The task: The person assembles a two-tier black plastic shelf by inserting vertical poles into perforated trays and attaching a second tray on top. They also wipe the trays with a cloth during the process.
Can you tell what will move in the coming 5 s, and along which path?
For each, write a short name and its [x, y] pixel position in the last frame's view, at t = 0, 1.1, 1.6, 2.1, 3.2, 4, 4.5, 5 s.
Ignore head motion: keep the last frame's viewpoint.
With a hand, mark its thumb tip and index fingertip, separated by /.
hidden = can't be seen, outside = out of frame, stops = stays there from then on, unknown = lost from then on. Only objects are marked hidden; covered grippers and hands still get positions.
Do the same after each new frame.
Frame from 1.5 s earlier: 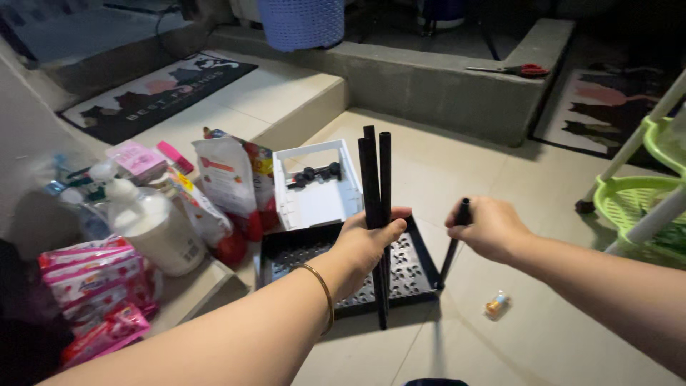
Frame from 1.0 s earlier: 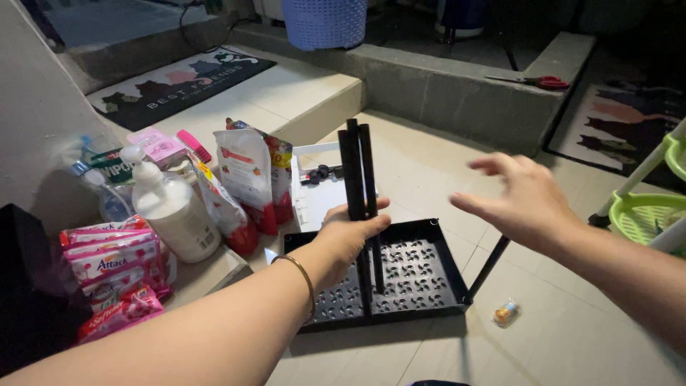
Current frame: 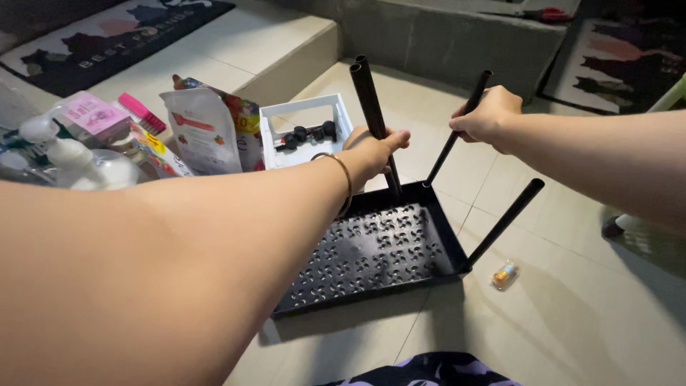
black plastic pole: [458, 129] [446, 134] [447, 129] [445, 132] [443, 131] [428, 123] stops
black plastic pole: [377, 118] [388, 130] [378, 136] [361, 132] [266, 142] [206, 132] [247, 154] [248, 167]
black plastic pole: [376, 133] [397, 144] [389, 149] [376, 145] [288, 150] [221, 147] [205, 163] [212, 163]
left hand: [410, 132]/[406, 144] [419, 144]/[411, 152] [408, 147]/[401, 154] [397, 146]/[390, 155] [309, 150]/[306, 159] [253, 156]/[256, 153] [232, 158]/[238, 166] [240, 159]/[246, 167]
right hand: [452, 122]/[456, 121] [438, 141]/[439, 135] [435, 131]/[438, 129] [435, 148]/[439, 142] [429, 125]/[456, 99] [225, 144]/[223, 122] [256, 154]/[258, 148] [256, 171]/[256, 160]

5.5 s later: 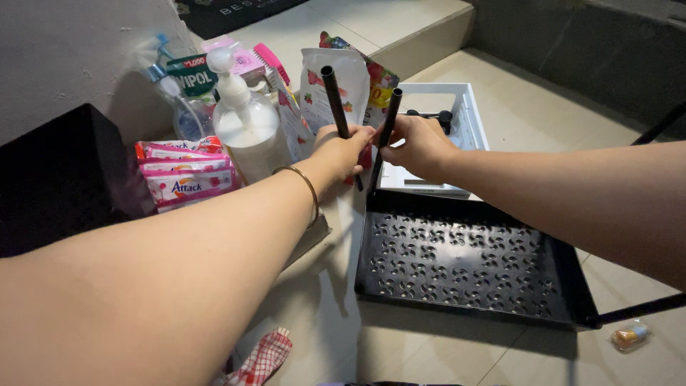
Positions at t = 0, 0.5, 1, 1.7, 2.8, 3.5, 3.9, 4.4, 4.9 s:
black plastic pole: [384, 142] [387, 131] [376, 128] [372, 143] [381, 166] stops
black plastic pole: [344, 129] [352, 119] [351, 117] [355, 104] [371, 154] [383, 240] [374, 244] [362, 253] [363, 248]
left hand: [371, 130]/[372, 135] [378, 124]/[382, 124] [374, 119]/[372, 110] [377, 107]/[372, 98] [391, 160]/[393, 146] [380, 181]/[379, 190] [378, 199]/[378, 203] [386, 199]/[366, 203] [383, 185]/[364, 189]
right hand: [383, 153]/[379, 139] [377, 136]/[382, 131] [368, 138]/[370, 130] [363, 146]/[367, 137] [365, 159]/[360, 145] [381, 233]/[384, 223] [370, 245]/[371, 229] [357, 250]/[369, 237] [362, 240]/[364, 227]

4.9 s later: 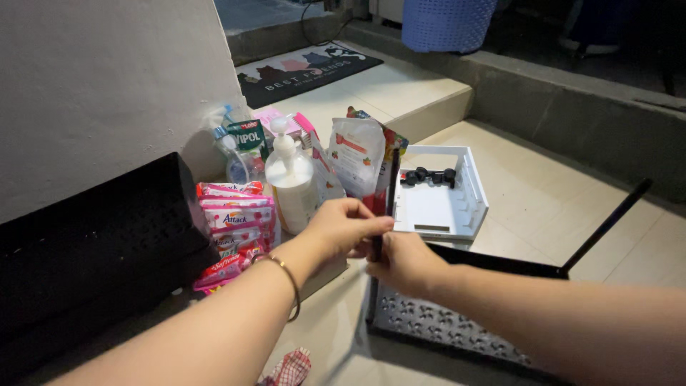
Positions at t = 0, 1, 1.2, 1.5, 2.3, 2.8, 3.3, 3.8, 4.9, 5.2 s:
black perforated tray: [456, 320] [456, 320] [456, 320] [456, 320] [513, 325] [459, 299] [424, 285] [428, 285] stops
black plastic pole: [633, 376] [633, 376] [633, 376] [633, 376] [633, 376] [603, 333] [559, 285] [562, 287] hidden hidden
black plastic pole: [374, 273] [406, 268] [405, 268] [407, 271] [401, 269] [365, 281] [334, 281] [339, 279] [344, 272] [344, 272]
left hand: [391, 221]/[376, 225] [428, 221]/[413, 226] [425, 224]/[406, 221] [420, 227]/[411, 219] [408, 246]/[410, 232] [367, 250]/[365, 238] [336, 250]/[332, 242] [339, 248]/[332, 239] [257, 180]/[258, 191] [136, 194]/[141, 204]
right hand: [373, 269]/[375, 259] [398, 267]/[405, 254] [402, 259]/[408, 249] [399, 263]/[401, 250] [569, 260]/[578, 238] [626, 315]/[631, 315] [574, 267]/[579, 268] [572, 267]/[577, 269] [356, 187]/[357, 184] [226, 197]/[234, 198]

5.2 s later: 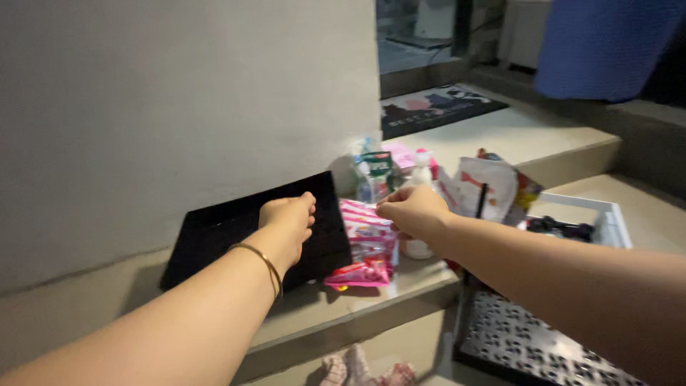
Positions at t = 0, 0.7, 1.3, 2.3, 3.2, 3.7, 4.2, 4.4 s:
black perforated tray: [255, 236] [275, 228] [275, 234] [402, 151] [651, 185] [628, 208] [617, 224] [616, 226]
left hand: [314, 198]/[315, 207] [208, 237]/[201, 247] [182, 260]/[171, 271] [271, 161]/[275, 174] [487, 170]/[484, 181] [477, 195]/[470, 205] [472, 210]/[469, 221] [473, 215]/[469, 226]
right hand: [380, 211]/[383, 213] [317, 220]/[331, 211] [347, 232]/[359, 233] [548, 155]/[534, 141] outside outside outside outside

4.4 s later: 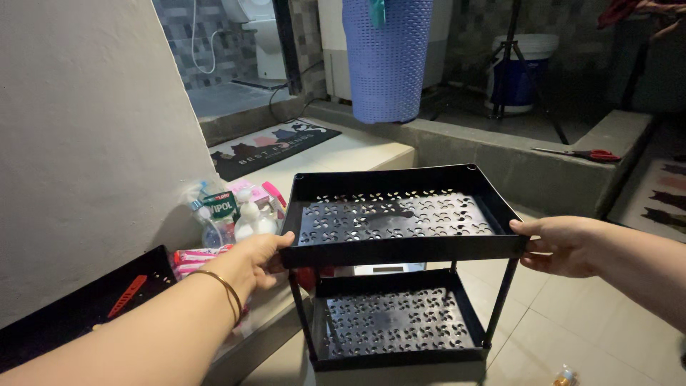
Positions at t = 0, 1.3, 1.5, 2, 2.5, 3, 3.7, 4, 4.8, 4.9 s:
left hand: [294, 234]/[293, 244] [292, 245]/[297, 254] [293, 248]/[297, 261] [293, 248]/[295, 265] [290, 244]/[296, 264] [295, 250]/[302, 271] [295, 247]/[308, 269] [295, 245]/[303, 264] [300, 248]/[309, 272] [299, 240]/[269, 247]
right hand: [512, 223]/[513, 235] [510, 229]/[503, 249] [509, 228]/[502, 247] [507, 229]/[502, 244] [507, 228]/[503, 245] [511, 226]/[504, 244] [514, 231]/[513, 261] [518, 224]/[509, 248] [510, 274]/[504, 267] [515, 275]/[512, 268]

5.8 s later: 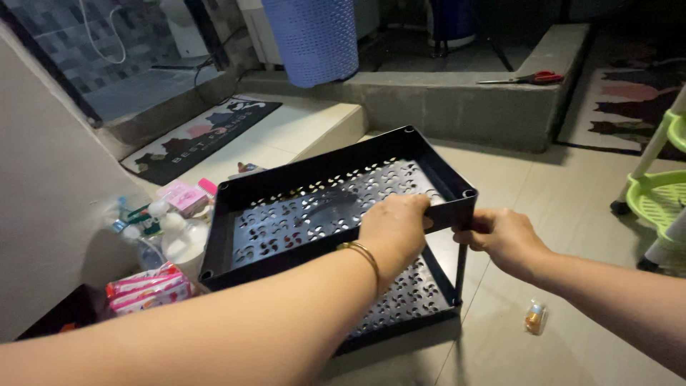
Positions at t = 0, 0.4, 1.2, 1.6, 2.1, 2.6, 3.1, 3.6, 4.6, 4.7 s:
black perforated tray: [402, 300] [402, 300] [402, 300] [402, 300] [402, 300] [402, 300] [402, 300] [386, 310] [427, 274] [429, 267]
black perforated tray: [332, 209] [334, 212] [328, 215] [327, 215] [335, 216] [330, 216] [331, 212] [340, 210] [421, 168] [424, 166]
black plastic pole: [242, 333] [242, 333] [242, 333] [242, 333] [233, 339] [221, 349] stops
left hand: [424, 218]/[425, 217] [423, 225]/[422, 226] [413, 227]/[413, 214] [186, 268]/[194, 259] [243, 291]/[247, 284] [212, 265]/[239, 286] [211, 254]/[232, 285] [255, 275]/[265, 314] [365, 206]/[360, 210] [371, 204]/[373, 211]
right hand: [457, 238]/[457, 229] [470, 192]/[451, 219] [453, 180]/[448, 210] [351, 194]/[348, 176] [221, 292]/[225, 263] [227, 295]/[241, 279] [222, 297]/[238, 283] [229, 318]/[251, 297] [488, 243]/[473, 229] [497, 233]/[482, 220]

